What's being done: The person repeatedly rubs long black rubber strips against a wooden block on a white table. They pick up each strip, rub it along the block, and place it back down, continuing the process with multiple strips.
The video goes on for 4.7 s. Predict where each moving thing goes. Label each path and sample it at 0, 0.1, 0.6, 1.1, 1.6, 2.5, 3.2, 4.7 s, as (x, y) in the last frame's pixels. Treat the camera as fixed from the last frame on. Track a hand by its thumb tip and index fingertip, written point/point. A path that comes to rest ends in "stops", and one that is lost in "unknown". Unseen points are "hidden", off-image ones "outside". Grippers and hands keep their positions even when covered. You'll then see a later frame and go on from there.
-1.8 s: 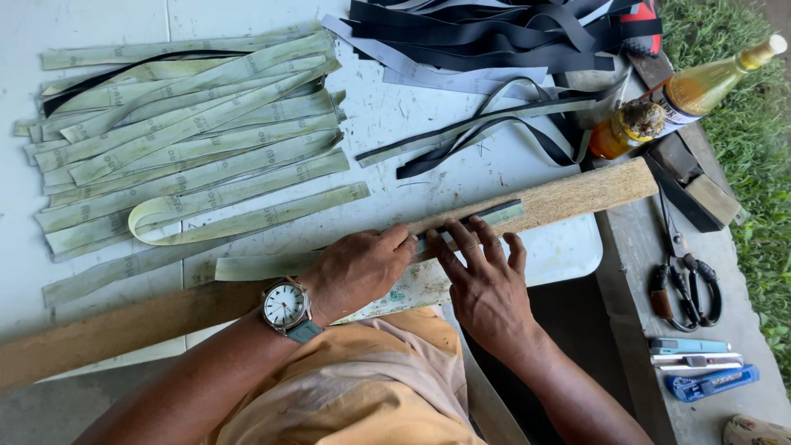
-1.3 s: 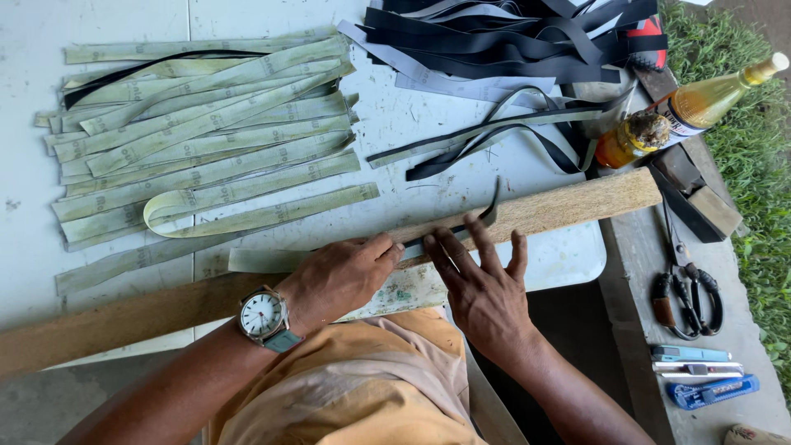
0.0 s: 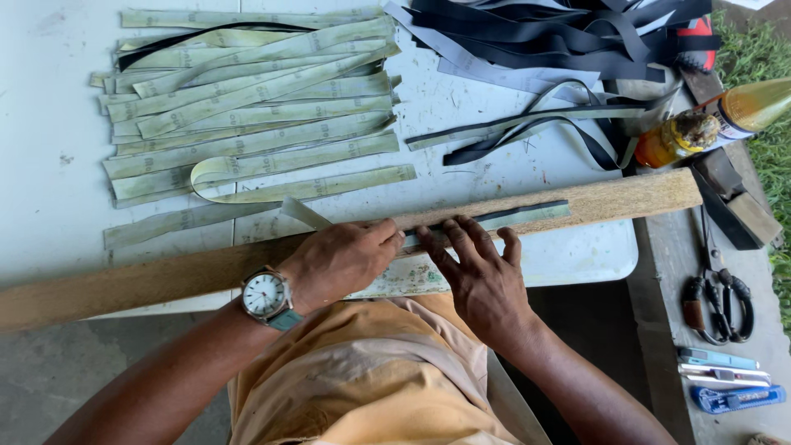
pale green strip with black folded edge: (414, 236) (410, 237) (397, 241) (383, 241) (371, 242) (356, 243) (364, 239) (381, 237)
left hand: (383, 253)/(391, 242) (386, 254)/(384, 250) (369, 256)/(375, 244) (343, 258)/(358, 241) (340, 260)/(354, 240) (328, 259)/(339, 243) (310, 267)/(328, 249) (274, 267)/(289, 243)
right hand: (457, 266)/(426, 226) (452, 267)/(424, 227) (427, 275)/(409, 231) (421, 280)/(398, 232) (405, 279)/(386, 231) (397, 268)/(371, 229) (383, 273)/(349, 237) (354, 273)/(305, 241)

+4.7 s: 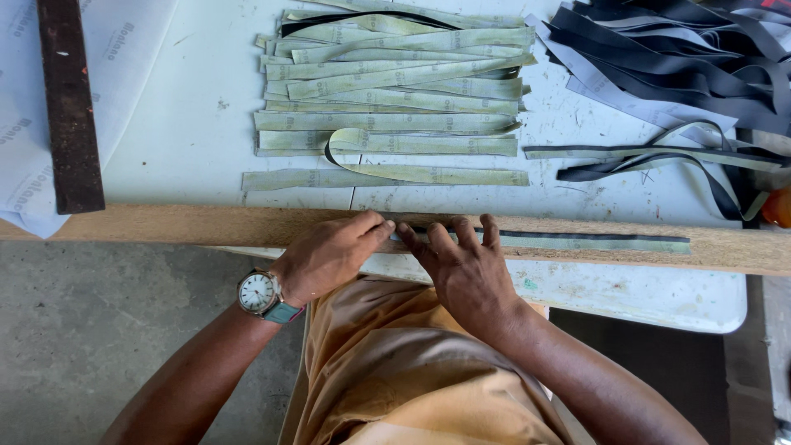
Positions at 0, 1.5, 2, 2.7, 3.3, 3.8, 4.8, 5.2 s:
pale green strip with black folded edge: (476, 236) (515, 243) (534, 242) (575, 245) (596, 245) (668, 161) (732, 153) (732, 153)
pale green strip with black underside: (332, 146) (332, 146) (332, 146) (332, 146) (332, 146) (332, 146) (346, 170) (444, 176)
left hand: (369, 241)/(388, 222) (371, 252)/(394, 226) (394, 252)/(388, 237) (391, 244)/(389, 235) (384, 235)/(386, 231) (476, 208)/(472, 191) (465, 221)/(462, 198) (440, 207)/(428, 196)
right hand: (441, 264)/(404, 223) (537, 282)/(518, 238) (565, 288)/(545, 233) (665, 290)/(654, 237) (703, 252)/(701, 246) outside (531, 188)/(537, 189) (664, 153)/(655, 143)

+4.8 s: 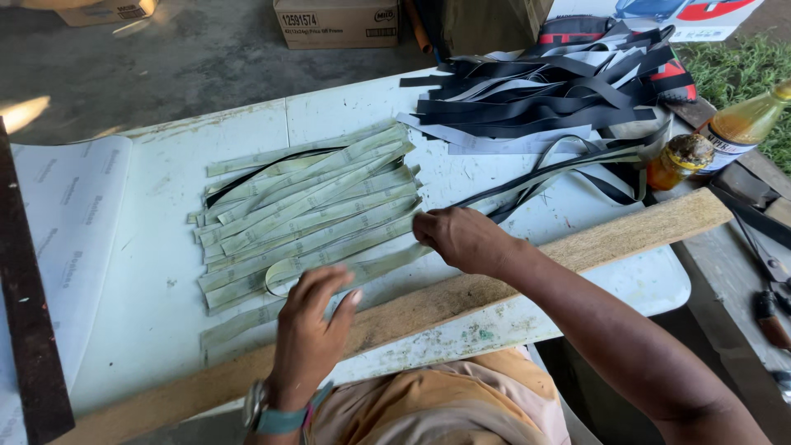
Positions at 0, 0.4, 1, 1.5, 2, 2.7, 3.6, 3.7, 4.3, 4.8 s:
pale green strip with black underside: (271, 278) (354, 253) (392, 312) (396, 303) (387, 304) (372, 314) (371, 314) (370, 310) (374, 310) (380, 307)
left hand: (360, 292)/(351, 273) (339, 286)/(332, 279) (283, 343)/(288, 339) (288, 308)/(285, 301) (503, 264)/(514, 242) (491, 270)/(516, 258) (491, 277)/(493, 271) (487, 278)/(494, 266) (471, 286)/(481, 272) (469, 288)/(475, 273)
right hand: (421, 238)/(428, 236) (469, 189)/(460, 185) (525, 271)/(518, 257) (532, 251)/(526, 247) (538, 254)/(532, 232) (534, 273)/(540, 237) (523, 286)/(514, 254) (524, 287)/(512, 254) (525, 298)/(503, 259) (518, 304)/(493, 261)

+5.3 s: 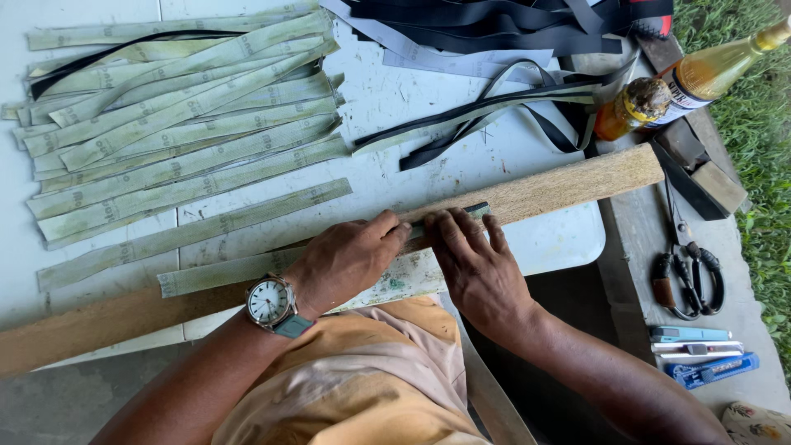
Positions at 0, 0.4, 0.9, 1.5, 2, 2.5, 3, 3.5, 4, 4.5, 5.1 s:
pale green strip with black underside: (303, 257) (293, 259) (374, 241) (349, 249) (334, 247) (313, 253) (301, 253) (332, 260) (455, 218) (460, 215) (454, 219)
left hand: (391, 246)/(402, 228) (379, 251)/(386, 239) (352, 259)/(368, 240) (325, 266)/(338, 251) (308, 275)/(323, 256) (281, 280)/(301, 258) (267, 277)/(285, 253) (280, 286)/(318, 264) (428, 225)/(446, 215) (434, 228)/(448, 214) (430, 232)/(437, 225)
right hand: (448, 266)/(432, 220) (439, 269)/(416, 222) (421, 272)/(398, 226) (398, 279)/(366, 234) (375, 292)/(348, 240) (362, 291)/(332, 243) (358, 279)/(323, 237) (468, 246)/(460, 237) (584, 185)/(577, 155) (647, 156)/(633, 147) (498, 260)/(466, 209)

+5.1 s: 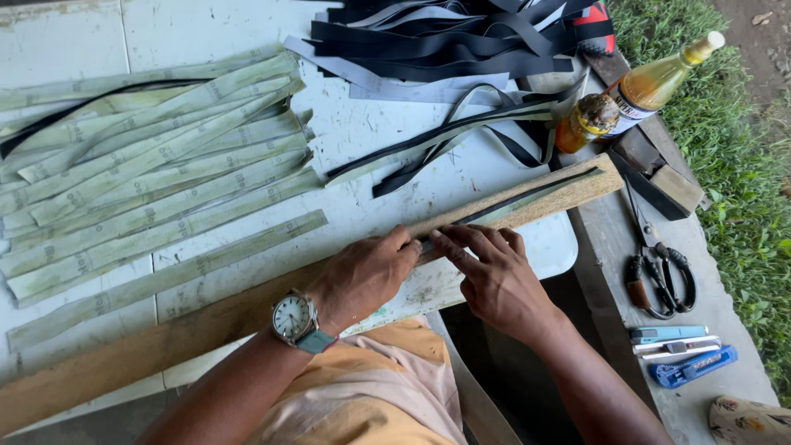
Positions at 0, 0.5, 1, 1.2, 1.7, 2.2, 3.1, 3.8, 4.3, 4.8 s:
pale green strip with black underside: (426, 244) (412, 252) (399, 261) (395, 265) (376, 273) (363, 274) (411, 248) (416, 248) (439, 228) (472, 204)
left hand: (404, 258)/(411, 251) (389, 271)/(399, 255) (376, 286)/(384, 268) (366, 286)/(375, 269) (349, 293)/(359, 272) (335, 301)/(347, 279) (328, 298)/(335, 275) (336, 307)/(333, 282) (336, 302)/(326, 287) (493, 235)/(486, 191)
right hand: (472, 279)/(437, 233) (453, 279)/(427, 239) (444, 289)/(414, 247) (438, 290)/(405, 247) (411, 299)/(386, 255) (402, 297)/(375, 257) (393, 297)/(356, 260) (474, 270)/(444, 220) (581, 216)/(571, 168) (590, 218)/(586, 207)

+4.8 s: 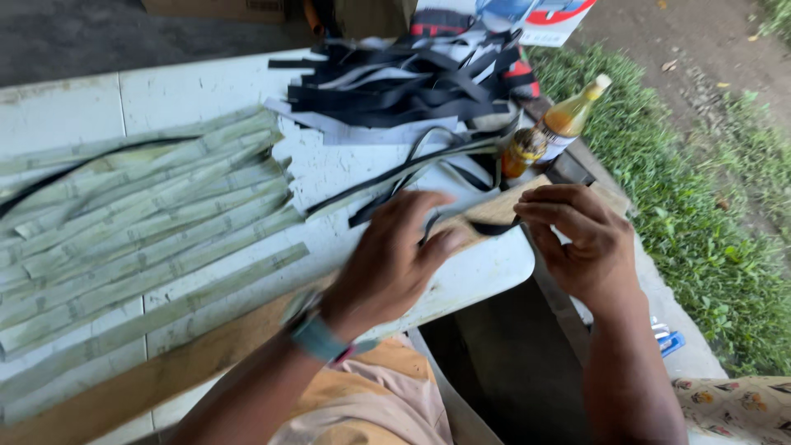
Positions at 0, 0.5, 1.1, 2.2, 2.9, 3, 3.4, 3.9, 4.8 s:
pale green strip with black folded edge: (408, 168) (408, 168) (408, 168) (408, 168) (408, 168) (408, 168) (414, 177) (408, 181) (359, 188)
pale green strip with black underside: (439, 220) (510, 224) (442, 264) (383, 298) (434, 169) (430, 176) (424, 182) (415, 189) (367, 197)
pale green strip with black folded edge: hidden hidden hidden hidden hidden hidden (416, 179) (408, 185) (360, 192)
looped black and green strip: (447, 166) (447, 166) (447, 166) (447, 166) (447, 166) (447, 166) (438, 175) (440, 196) (402, 196)
left hand: (455, 237)/(446, 204) (534, 232)/(520, 218) (471, 232)/(459, 210) (447, 214)/(449, 218) (356, 216)/(350, 220) (357, 222)/(343, 221) (365, 214)/(356, 209) (319, 209)/(324, 206) (242, 285)/(230, 245)
right hand: (535, 221)/(528, 211) (572, 223)/(626, 161) (496, 230)/(505, 208) (542, 123)/(558, 121) (536, 104)/(525, 98) (534, 113)/(517, 101) (438, 154)/(437, 127) (470, 162)/(455, 151) (285, 259)/(287, 253)

